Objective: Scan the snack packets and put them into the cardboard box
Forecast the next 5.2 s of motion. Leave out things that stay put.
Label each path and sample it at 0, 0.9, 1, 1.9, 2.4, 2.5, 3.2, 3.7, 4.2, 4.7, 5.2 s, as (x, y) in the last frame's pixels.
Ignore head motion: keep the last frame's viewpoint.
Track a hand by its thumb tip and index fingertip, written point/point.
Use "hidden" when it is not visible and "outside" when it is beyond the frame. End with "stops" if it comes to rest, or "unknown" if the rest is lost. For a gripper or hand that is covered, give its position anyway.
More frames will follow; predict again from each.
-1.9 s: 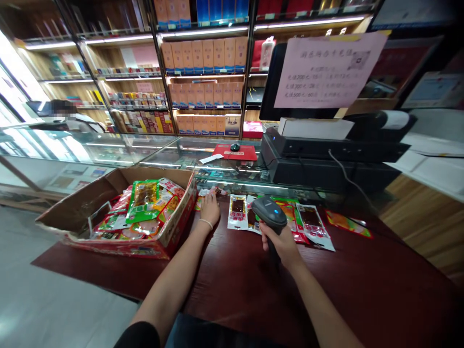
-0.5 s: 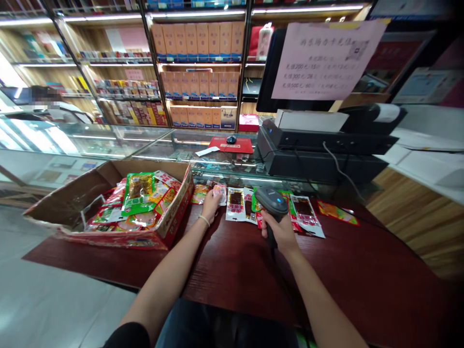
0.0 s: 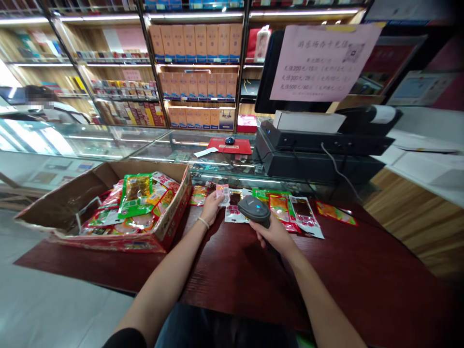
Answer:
black handheld barcode scanner: (256, 213) (255, 207) (249, 204) (267, 203) (266, 200) (268, 201) (268, 205) (267, 206) (253, 210) (259, 207) (252, 213)
small pink and white snack packet: (223, 194) (131, 176) hidden hidden hidden hidden hidden hidden hidden hidden hidden
small red and white snack packet: (210, 187) hidden hidden (207, 183) (215, 185) (217, 185) (225, 200) (222, 188) (223, 193) (225, 196) (149, 174)
left hand: (227, 196)/(227, 192) (131, 174)/(131, 168) (124, 184)/(121, 172) (209, 186)/(206, 179) (212, 183)/(213, 184) (214, 183)/(215, 183) (226, 201)/(221, 201) (226, 200)/(224, 194) (223, 201)/(219, 190) (227, 201)/(224, 191) (144, 185)/(140, 170)
right hand: (249, 221)/(253, 217) (245, 213)/(249, 222) (239, 211)/(243, 217) (257, 206)/(256, 211) (257, 205)/(257, 211) (258, 206)/(258, 212) (259, 209)/(260, 216) (256, 210)/(258, 219) (248, 219)/(253, 219) (252, 213)/(256, 219) (242, 222)/(243, 224)

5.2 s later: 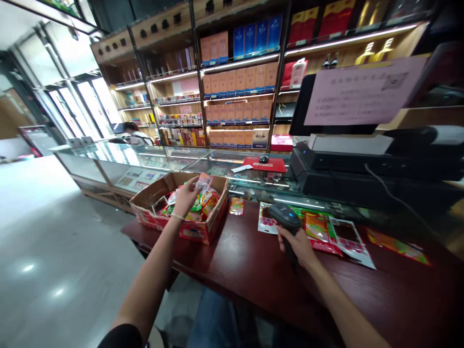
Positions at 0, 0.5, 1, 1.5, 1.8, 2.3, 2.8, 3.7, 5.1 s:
black handheld barcode scanner: (286, 221) (279, 219) (295, 218) (293, 219) (293, 219) (295, 218) (291, 220) (266, 203) (325, 221)
small red and white snack packet: (204, 182) (200, 192) (197, 201) (197, 201) (197, 201) (197, 201) (197, 201) hidden hidden
small orange and yellow snack packet: (236, 206) (236, 206) (238, 204) (248, 211) (254, 211) (251, 203) (251, 203) (196, 195) (204, 196)
left hand: (203, 188)/(201, 178) (220, 195)/(224, 189) (248, 210)/(244, 202) (247, 217)/(250, 216) (248, 216)/(250, 214) (241, 202)/(241, 203) (242, 202)/(242, 203) (192, 190)/(192, 185) (267, 228)/(263, 220)
right hand: (277, 227)/(277, 231) (271, 221)/(273, 227) (286, 221)/(286, 224) (285, 221)/(285, 224) (285, 222)/(283, 225) (287, 221)/(290, 229) (283, 226)/(289, 232) (257, 209)/(261, 217) (314, 222)/(312, 228)

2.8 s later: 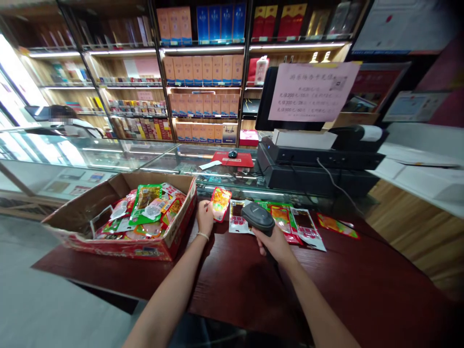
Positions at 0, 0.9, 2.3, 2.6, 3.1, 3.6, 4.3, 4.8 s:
black handheld barcode scanner: (259, 219) (233, 207) (288, 216) (287, 217) (276, 221) (276, 222) (262, 212) (236, 208)
small orange and yellow snack packet: (220, 203) (150, 202) (163, 202) (163, 202) (163, 202) (163, 202) hidden hidden
white packet of dark snacks: (238, 217) (238, 217) (234, 218) (227, 206) (236, 207) (237, 208) (201, 195) (145, 203)
left hand: (210, 203)/(210, 204) (144, 197)/(144, 190) (237, 227)/(232, 218) (229, 213)/(228, 207) (230, 213)/(230, 212) (230, 214)/(231, 212) (186, 195)/(189, 192) (141, 201)/(145, 195)
right hand: (251, 228)/(257, 231) (223, 215)/(227, 223) (279, 219)/(277, 224) (278, 222)/(278, 224) (269, 230)/(273, 218) (269, 231)/(273, 223) (252, 219)/(260, 227) (228, 219)/(236, 228)

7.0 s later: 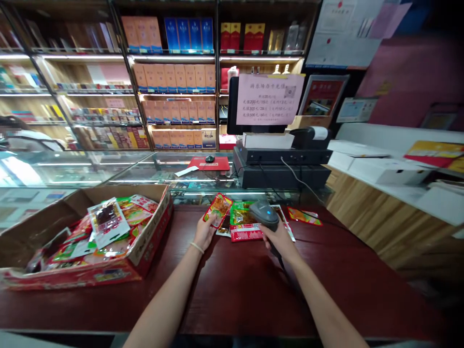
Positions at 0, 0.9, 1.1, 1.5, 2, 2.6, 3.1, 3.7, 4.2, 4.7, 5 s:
black handheld barcode scanner: (265, 217) (258, 221) (256, 216) (227, 216) (191, 217) (254, 208) (280, 212) (275, 216) (261, 223) (263, 223) (264, 218)
orange snack packet with red edges: (218, 210) (221, 212) (216, 203) (171, 198) (52, 244) stops
long red snack packet: (246, 232) (246, 232) (246, 232) (246, 232) (246, 232) (246, 232) (254, 231) (228, 214) (231, 211) stops
left hand: (218, 214)/(216, 211) (217, 215)/(213, 210) (213, 207)/(210, 208) (150, 205)/(154, 197) (98, 228)/(106, 219) (207, 220)/(213, 214) (247, 228)/(246, 223) (228, 217)/(226, 213) (230, 218)/(229, 213) (230, 218)/(229, 212) (229, 218)/(226, 216)
right hand: (258, 224)/(263, 220) (252, 232)/(256, 228) (249, 225)/(255, 228) (219, 227)/(227, 231) (180, 230)/(193, 232) (246, 217)/(253, 219) (273, 219)/(277, 223) (268, 222)/(273, 218) (257, 233)/(260, 222) (259, 232)/(261, 223) (259, 227)/(265, 227)

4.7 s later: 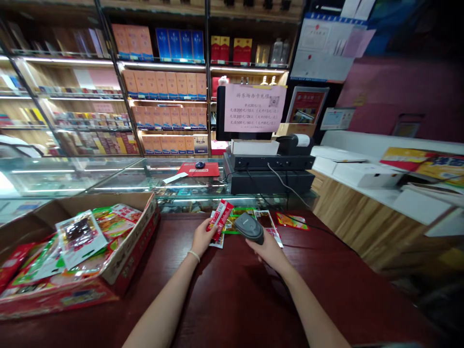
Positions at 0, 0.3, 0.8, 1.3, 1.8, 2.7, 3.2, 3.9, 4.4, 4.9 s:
black handheld barcode scanner: (250, 230) (251, 225) (229, 221) (193, 226) (221, 217) (272, 216) (263, 220) (251, 223) (245, 227) (240, 231)
long red snack packet: (220, 219) (221, 219) (172, 213) (25, 264) stops
green snack packet: (233, 222) (233, 222) (233, 222) (233, 222) (233, 222) (242, 222) (221, 225) (196, 226) (196, 214) (194, 215)
left hand: (217, 225)/(217, 220) (217, 226)/(214, 224) (150, 223)/(150, 220) (59, 249)/(66, 237) (123, 229)/(132, 220) (237, 227)/(231, 214) (216, 226)/(212, 224) (208, 223)/(209, 212) (207, 220)/(205, 220) (206, 221)/(205, 223)
right hand: (246, 240)/(248, 230) (246, 235)/(252, 234) (220, 234)/(230, 238) (183, 239)/(195, 241) (212, 228)/(221, 231) (264, 219)/(266, 222) (254, 224)/(257, 228) (242, 230)/(249, 238) (238, 235)/(243, 233) (235, 242)/(239, 231)

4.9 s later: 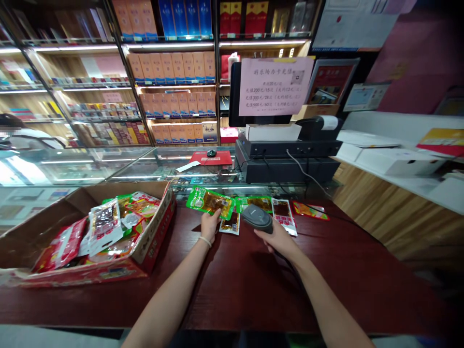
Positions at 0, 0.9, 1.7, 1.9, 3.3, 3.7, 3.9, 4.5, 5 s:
black handheld barcode scanner: (258, 219) (237, 212) (267, 209) (269, 208) (252, 221) (252, 221) (252, 221) (255, 210) (228, 213)
green snack packet: (210, 203) (99, 212) (70, 234) stops
white packet of dark snacks: (231, 222) (231, 222) (231, 222) (233, 217) (202, 204) (206, 203) (209, 205) (193, 198) (92, 232)
left hand: (223, 209)/(221, 211) (83, 214)/(70, 200) (227, 213)/(226, 208) (234, 220)/(226, 211) (211, 210)/(207, 208) (213, 211)/(209, 208) (215, 212)/(210, 209) (178, 198)/(182, 199) (91, 215)/(93, 205)
right hand: (254, 230)/(256, 219) (229, 223)/(236, 224) (261, 215)/(267, 217) (262, 214)/(268, 217) (248, 231)/(251, 219) (249, 233)/(249, 220) (250, 232)/(251, 223) (246, 219)/(253, 223) (217, 224)/(227, 226)

